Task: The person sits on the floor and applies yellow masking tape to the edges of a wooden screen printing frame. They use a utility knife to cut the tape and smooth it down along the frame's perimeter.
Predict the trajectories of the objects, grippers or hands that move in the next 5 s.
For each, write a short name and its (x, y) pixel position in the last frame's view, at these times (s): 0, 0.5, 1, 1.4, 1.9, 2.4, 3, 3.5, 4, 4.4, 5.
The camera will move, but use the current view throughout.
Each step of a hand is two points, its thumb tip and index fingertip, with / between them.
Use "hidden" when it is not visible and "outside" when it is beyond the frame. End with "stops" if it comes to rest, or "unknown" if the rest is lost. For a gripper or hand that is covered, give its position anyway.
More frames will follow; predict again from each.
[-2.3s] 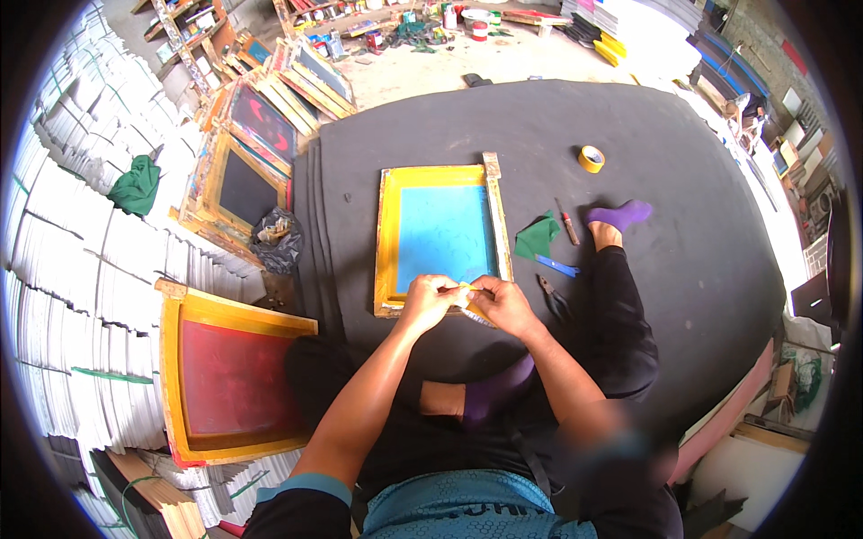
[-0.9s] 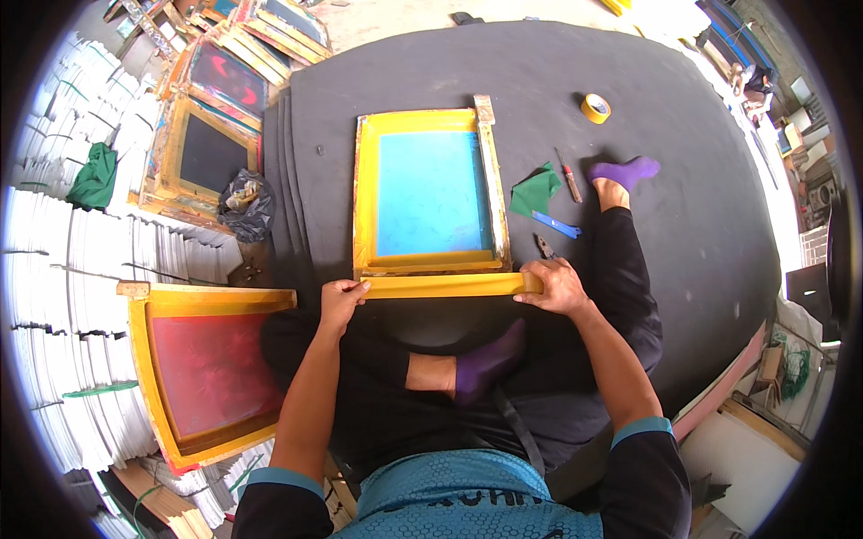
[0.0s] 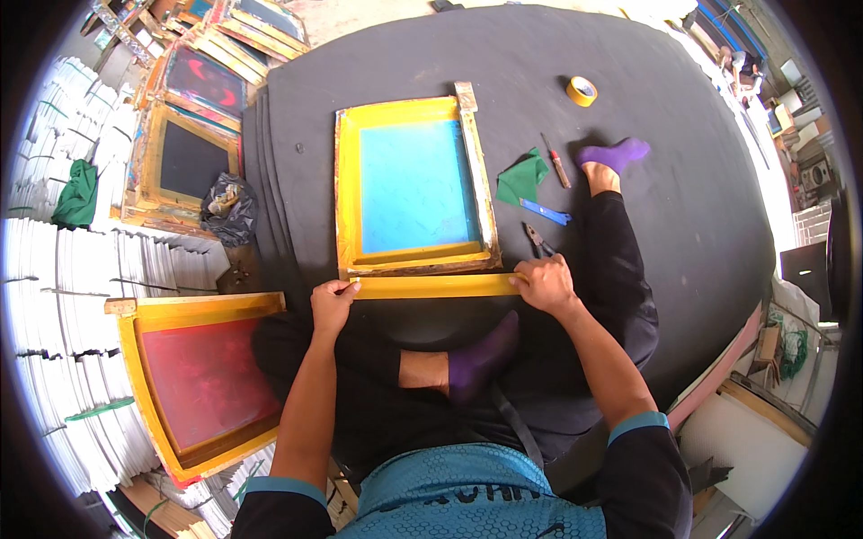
yellow tape roll: (522, 283) (513, 305) (506, 311) stops
strip of yellow tape: (434, 286) (423, 297) (413, 296) (406, 297) (413, 298) (406, 300) (397, 300) (398, 302) (344, 281) (362, 284) (390, 273)
blue utility knife: (545, 212) (545, 212) (545, 212) (545, 212) (562, 209) (496, 323) (479, 316) (477, 321) (504, 297) (527, 263) (552, 225)
left hand: (356, 284)/(351, 286) (344, 285)/(339, 288) (332, 280)/(328, 283) (332, 281)/(330, 284) (334, 280)/(331, 283) (326, 284)/(325, 288) (324, 284)/(324, 288) (324, 281)/(324, 285) (299, 275)/(301, 277) (346, 266)/(347, 262) (367, 261)/(366, 256)
right hand: (514, 279)/(521, 276) (505, 296)/(508, 295) (508, 279)/(516, 276) (547, 227)/(553, 207) (561, 221)/(568, 209) (501, 333)/(502, 311) (484, 330)/(486, 311) (483, 335)/(482, 317) (517, 309)/(518, 291) (524, 229)/(534, 214) (412, 287)/(409, 277)

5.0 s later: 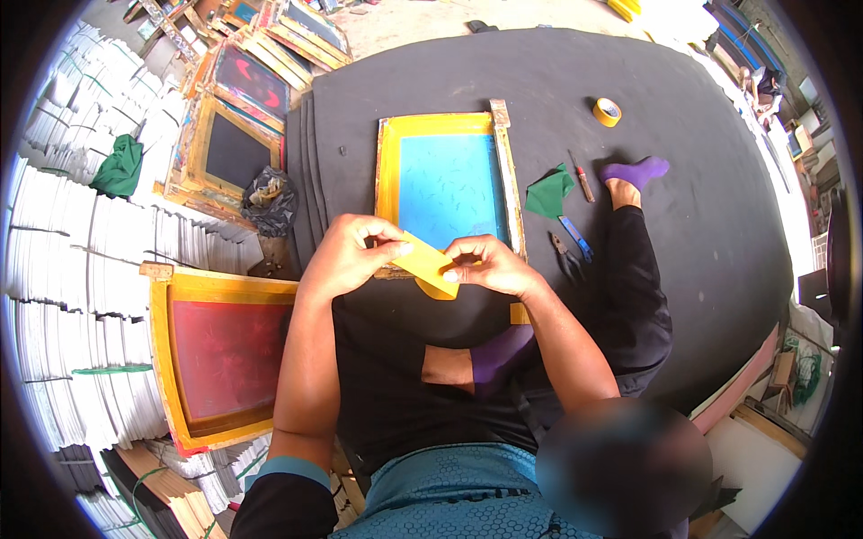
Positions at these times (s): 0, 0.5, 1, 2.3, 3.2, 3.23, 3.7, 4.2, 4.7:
strip of yellow tape: (426, 263) (420, 259) (427, 256) (409, 244) (451, 267) (451, 268) (450, 251) (450, 271) (452, 273)
left hand: (407, 248)/(406, 244) (370, 233)/(371, 230) (348, 236)/(347, 233) (336, 222)/(334, 217) (384, 264)/(379, 266) (384, 265)/(379, 266) (380, 247)/(376, 246) (385, 269)/(379, 270) (388, 274)/(379, 275)
right hand: (445, 278)/(443, 270) (470, 292)/(472, 286) (513, 274)/(514, 270) (483, 272)/(478, 265) (521, 258)/(523, 263) (520, 258)/(523, 263) (524, 244)/(525, 248) (520, 264)/(524, 266) (517, 267)/(525, 267)

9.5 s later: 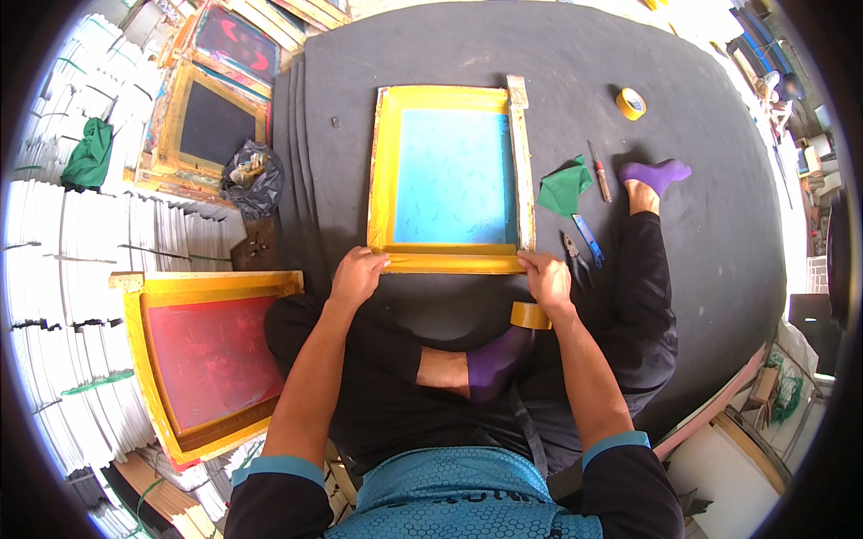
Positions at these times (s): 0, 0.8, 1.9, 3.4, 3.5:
left hand: (386, 262)/(385, 256) (385, 264)/(389, 257) (444, 271)/(442, 251) (390, 273)/(386, 263) (390, 273)/(385, 263)
right hand: (523, 261)/(522, 254) (522, 262)/(520, 256) (481, 265)/(480, 247) (531, 259)/(530, 252) (526, 262)/(526, 255)

